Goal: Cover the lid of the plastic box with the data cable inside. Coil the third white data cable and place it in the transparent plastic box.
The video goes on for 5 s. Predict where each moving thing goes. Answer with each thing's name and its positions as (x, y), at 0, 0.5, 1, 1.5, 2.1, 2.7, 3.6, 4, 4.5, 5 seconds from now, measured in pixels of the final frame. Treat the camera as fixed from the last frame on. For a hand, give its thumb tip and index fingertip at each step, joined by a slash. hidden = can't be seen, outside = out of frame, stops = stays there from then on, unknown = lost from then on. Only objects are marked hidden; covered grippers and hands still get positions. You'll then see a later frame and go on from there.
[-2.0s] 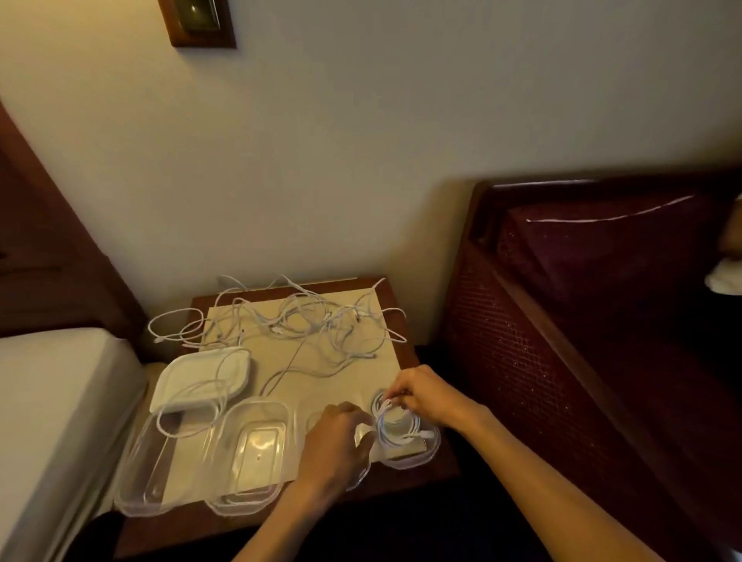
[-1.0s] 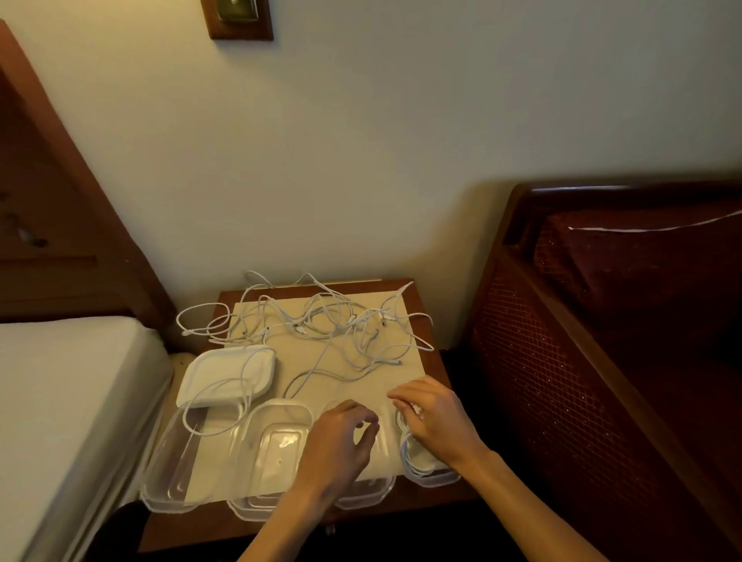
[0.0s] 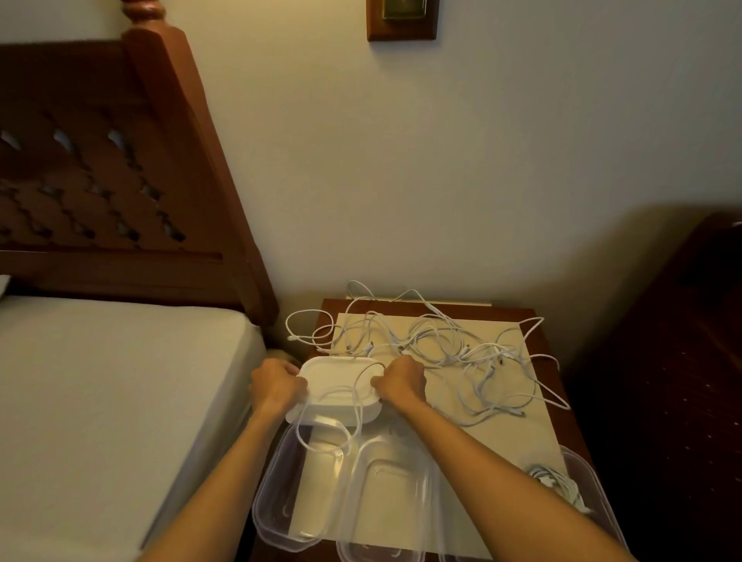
white plastic box lid: (337, 381) (332, 330) (572, 466) (621, 547) (614, 540) (615, 534) (661, 528) (683, 538) stops
white data cable: (443, 407) (443, 407) (443, 407) (443, 407) (443, 407) (443, 407) (443, 407) (451, 379) (463, 286) (448, 326)
white data cable: (339, 415) (362, 406) (348, 431) stops
left hand: (304, 386)/(304, 381) (322, 288)/(316, 276) (503, 380)/(514, 367) (548, 453)/(562, 448) (533, 458)/(545, 432) (547, 503)/(521, 467) (563, 462)/(544, 434) (452, 398)/(437, 383) (438, 286)/(436, 303) (426, 295)/(426, 281)
right hand: (371, 380)/(383, 379) (400, 378)/(396, 382) (563, 417)/(561, 393) (616, 504)/(603, 490) (599, 492)/(601, 460) (585, 493)/(577, 445) (595, 471)/(593, 423) (513, 366)/(499, 340) (511, 271)/(503, 277) (489, 406)/(471, 379)

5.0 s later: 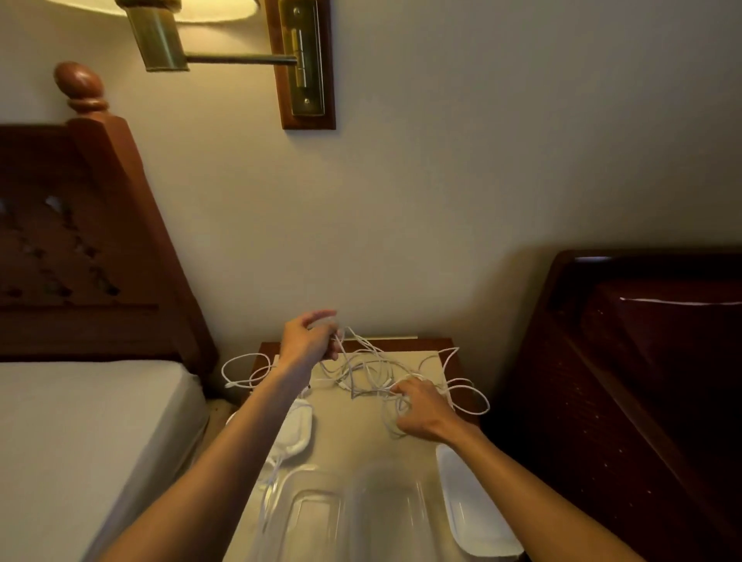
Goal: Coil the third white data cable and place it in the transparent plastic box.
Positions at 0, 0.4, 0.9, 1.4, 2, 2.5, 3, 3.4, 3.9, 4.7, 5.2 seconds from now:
white data cable: (359, 353) (361, 331) (383, 222) (372, 197) (385, 161) (351, 134) (395, 183) (373, 171) (402, 188) (423, 220) (453, 181)
left hand: (336, 328)/(337, 316) (314, 296)/(319, 294) (391, 264)/(377, 224) (303, 165)/(315, 174) (357, 191)/(376, 187) (286, 186)/(298, 185) (382, 189)/(384, 208) (315, 163)/(315, 190) (339, 267)/(331, 298) (388, 159)/(380, 197) (347, 278)/(333, 309)
right hand: (399, 422)/(387, 401) (413, 299)/(420, 322) (391, 216)/(399, 239) (422, 240)/(436, 267) (407, 157)/(404, 190) (445, 194)/(447, 229) (413, 173)/(420, 208) (437, 187)/(438, 209) (498, 126)/(468, 130) (429, 179)/(399, 209) (479, 139)/(485, 147)

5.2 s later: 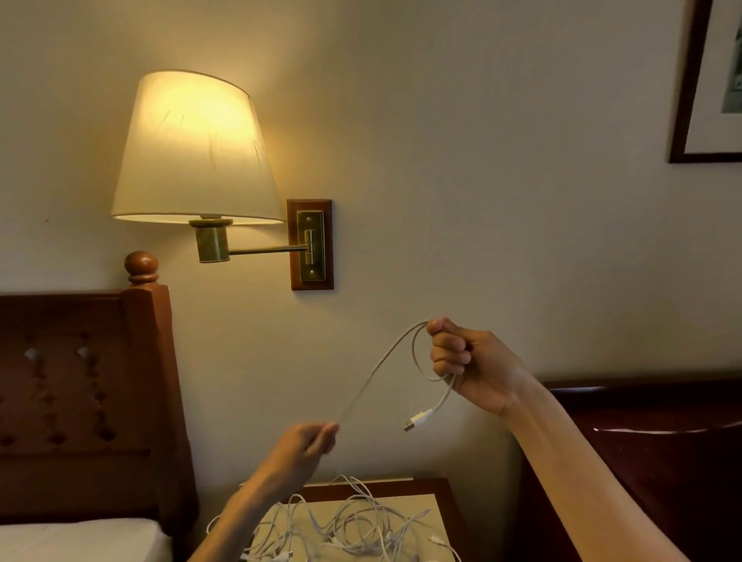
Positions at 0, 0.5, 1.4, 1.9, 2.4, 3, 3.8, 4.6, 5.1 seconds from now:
white data cable: (420, 351) (399, 363) (423, 339) (384, 367) (435, 321) (409, 355) (440, 327) (388, 365) (420, 329)
left hand: (344, 425)/(330, 454) (393, 362)/(376, 393) (389, 410)/(357, 436) (378, 329)/(367, 352) (362, 368)/(358, 396) (398, 342)/(394, 360) (342, 381)/(341, 406) (372, 326)/(356, 339) (333, 406)/(328, 433)
right hand: (435, 320)/(439, 328) (390, 328)/(374, 356) (431, 304)/(424, 321) (381, 332)/(368, 368) (447, 282)/(444, 298) (399, 325)/(395, 351) (452, 295)/(450, 307) (392, 325)/(378, 355) (430, 292)/(421, 310)

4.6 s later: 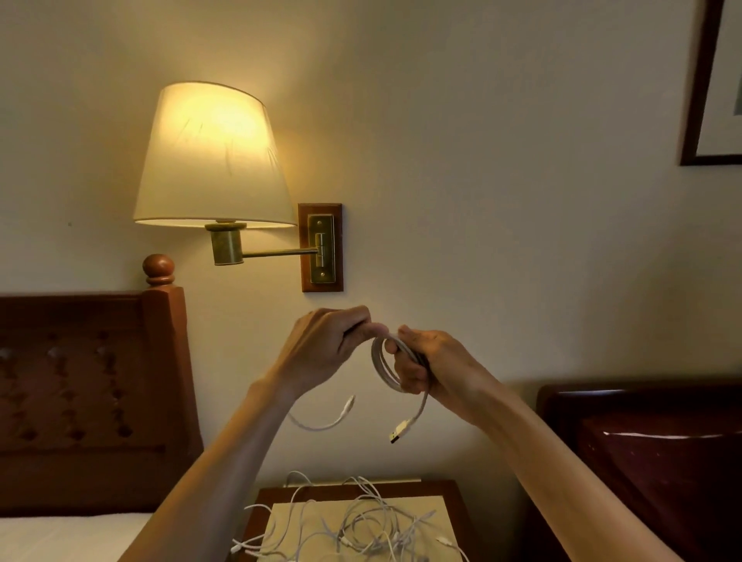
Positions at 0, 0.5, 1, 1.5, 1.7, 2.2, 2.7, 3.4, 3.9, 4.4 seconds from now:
white data cable: (398, 364) (429, 329) (387, 375) (379, 371) (399, 379) (366, 378) (367, 365) (376, 361) (347, 372) (333, 362)
left hand: (382, 326)/(367, 338) (344, 404)/(339, 430) (373, 343)/(354, 381) (346, 322)/(347, 352) (347, 367)/(353, 369) (346, 375)/(361, 377) (339, 345)/(363, 362) (346, 377)/(344, 404) (334, 377)/(340, 383) (311, 331)/(328, 360)
right hand: (401, 325)/(388, 354) (439, 293)/(430, 311) (386, 336)/(380, 374) (381, 331)/(373, 368) (390, 338)/(390, 369) (372, 336)/(371, 363) (378, 325)/(372, 353) (388, 323)/(380, 350) (353, 326)/(346, 359) (362, 364)/(359, 370)

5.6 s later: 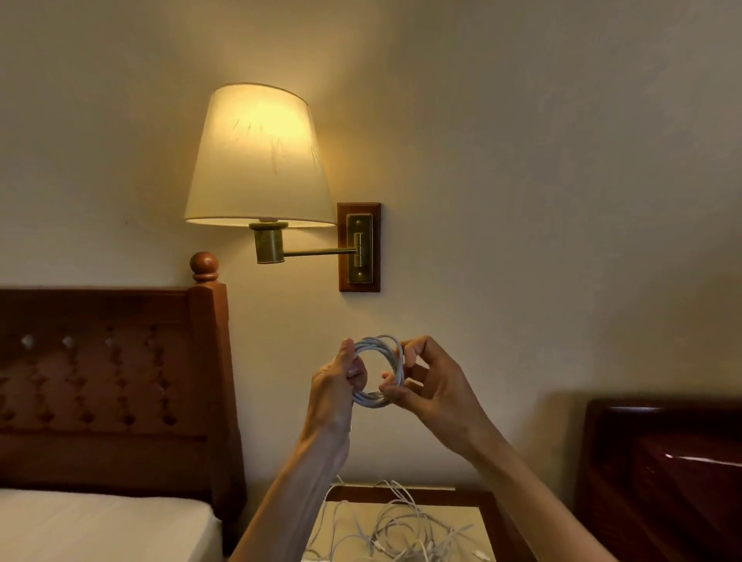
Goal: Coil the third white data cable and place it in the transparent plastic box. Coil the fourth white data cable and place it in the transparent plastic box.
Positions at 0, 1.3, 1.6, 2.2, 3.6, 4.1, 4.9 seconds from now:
white data cable: (376, 371) (401, 541) outside outside outside stops
left hand: (349, 340)/(362, 373) (395, 515)/(402, 512) outside outside outside (346, 534)/(353, 534) outside
right hand: (386, 388)/(400, 367) (403, 500)/(395, 498) outside/(436, 561) outside outside outside (372, 561)/(366, 556)

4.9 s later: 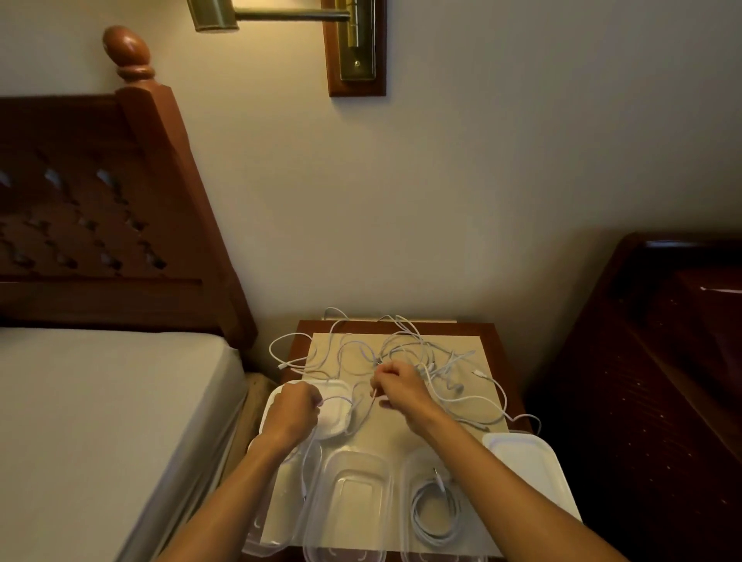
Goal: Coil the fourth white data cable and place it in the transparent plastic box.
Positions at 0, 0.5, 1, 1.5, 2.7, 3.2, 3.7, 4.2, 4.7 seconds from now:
white data cable: (342, 403) (378, 300) (395, 214) (362, 160) (409, 197) (430, 125) (540, 198) (487, 144) (504, 63)
left hand: (316, 406)/(323, 402) (350, 298)/(352, 304) (356, 178)/(357, 178) (299, 79)/(306, 86) (394, 216)/(410, 242) (360, 183)/(352, 215) (483, 283)/(422, 306) (438, 93)/(432, 141) (375, 194)/(373, 234)
right hand: (378, 383)/(372, 379) (421, 242)/(410, 242) (431, 223)/(412, 229) (422, 230)/(401, 265) (404, 193)/(408, 231) (484, 120)/(506, 135) (482, 114)/(460, 142) (451, 148)/(421, 183) (515, 69)/(532, 67)

